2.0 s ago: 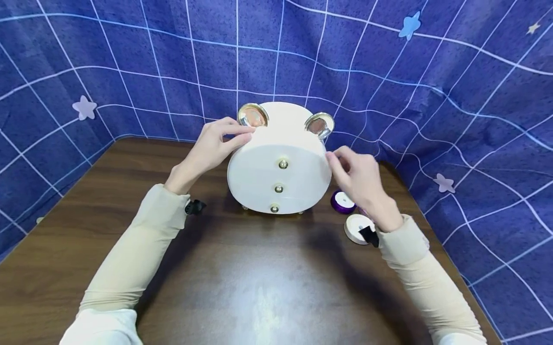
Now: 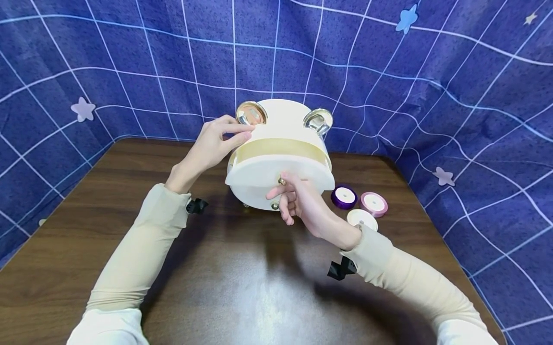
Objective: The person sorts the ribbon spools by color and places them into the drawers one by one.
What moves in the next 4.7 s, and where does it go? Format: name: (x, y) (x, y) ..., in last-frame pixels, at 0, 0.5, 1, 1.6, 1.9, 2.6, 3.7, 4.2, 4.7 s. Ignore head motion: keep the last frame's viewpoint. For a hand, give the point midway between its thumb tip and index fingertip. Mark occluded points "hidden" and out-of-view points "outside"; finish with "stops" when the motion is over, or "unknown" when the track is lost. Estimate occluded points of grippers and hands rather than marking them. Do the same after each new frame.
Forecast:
purple ribbon spool: (344, 196) (344, 196) (344, 196) (344, 196) (343, 194) (343, 187) (342, 159) (315, 155) (296, 167)
white drawer with arched front: (281, 174) (280, 185) (281, 193) stops
right hand: (270, 185) (272, 197) (277, 210) (341, 158) (330, 187) (329, 185) (324, 155) (296, 153) (288, 149)

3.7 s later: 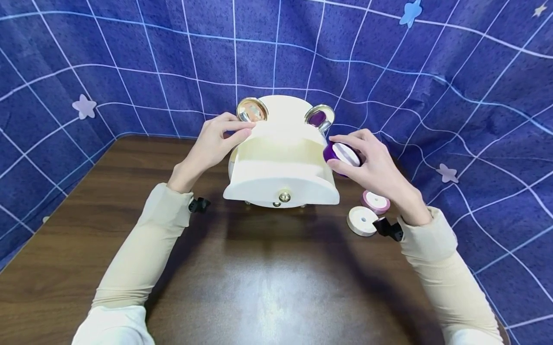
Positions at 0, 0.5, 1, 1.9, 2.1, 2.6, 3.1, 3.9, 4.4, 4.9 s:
purple ribbon spool: (343, 156) (315, 152) (296, 165) (296, 165) (296, 165) (296, 165) (296, 165) hidden hidden hidden
white drawer with arched front: (283, 191) (283, 191) (283, 191) (283, 189) (284, 186) (284, 177) (283, 166) (282, 156) stops
right hand: (326, 152) (297, 150) (289, 146) (273, 199) (275, 197) (275, 187) (274, 175) (271, 166) (266, 189) (266, 190)

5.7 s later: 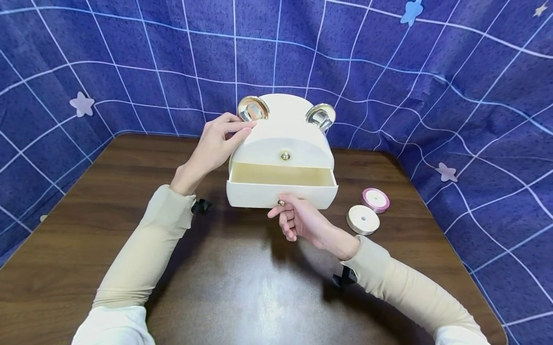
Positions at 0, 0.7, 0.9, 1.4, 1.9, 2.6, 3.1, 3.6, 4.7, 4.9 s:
cream ribbon spool: (363, 219) (363, 219) (363, 219) (363, 219) (360, 219) (356, 207) (355, 188) (351, 177) (300, 179) (292, 189)
white rectangular drawer: (282, 197) (283, 209) (282, 214) stops
right hand: (268, 206) (269, 220) (267, 226) (283, 227) (349, 199) (347, 205) (348, 186) (341, 173) (288, 181) (285, 181)

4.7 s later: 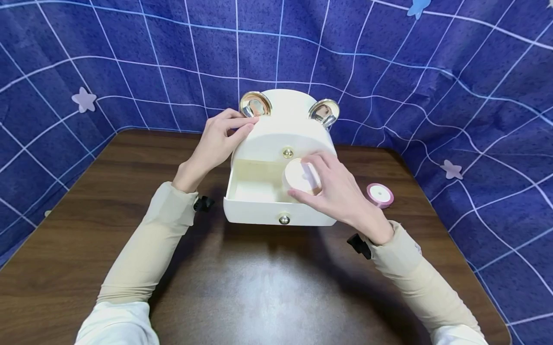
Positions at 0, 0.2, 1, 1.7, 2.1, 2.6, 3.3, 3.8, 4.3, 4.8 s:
cream ribbon spool: (302, 177) (295, 187) (294, 189) (294, 189) (294, 189) (294, 189) (294, 189) hidden hidden hidden
white rectangular drawer: (284, 215) (284, 215) (283, 214) (283, 210) (286, 206) (287, 200) (285, 191) (284, 184) (284, 177) (284, 176)
right hand: (290, 178) (288, 179) (272, 227) (271, 223) (275, 218) (277, 210) (274, 200) (274, 192) (273, 183) (267, 204)

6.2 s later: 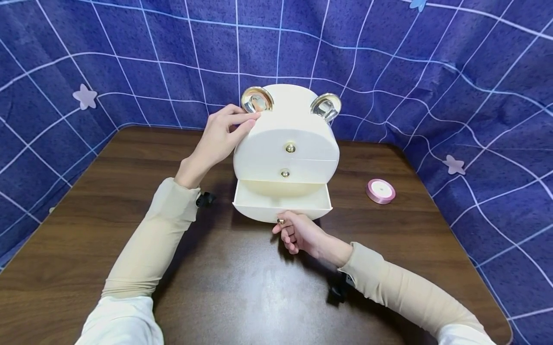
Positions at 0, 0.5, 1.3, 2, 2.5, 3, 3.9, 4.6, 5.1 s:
pink ribbon spool: (380, 191) (380, 191) (377, 188) (374, 187) (366, 183) (350, 188) (305, 195) (280, 204) (280, 204)
right hand: (270, 224) (270, 233) (354, 166) (364, 185) (355, 180) (336, 184) (292, 195) (274, 239) (274, 233)

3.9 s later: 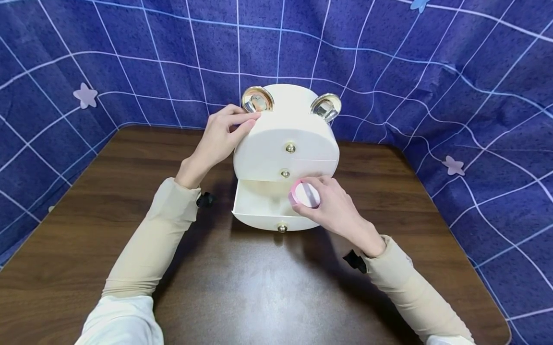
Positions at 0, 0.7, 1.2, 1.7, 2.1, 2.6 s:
pink ribbon spool: (305, 195) (281, 203) stops
white drawer with curved base: (283, 224) (283, 224) (282, 222) (283, 219) (282, 214) (282, 205)
right hand: (292, 195) (274, 238) (274, 233) (274, 227) (273, 222) (272, 214)

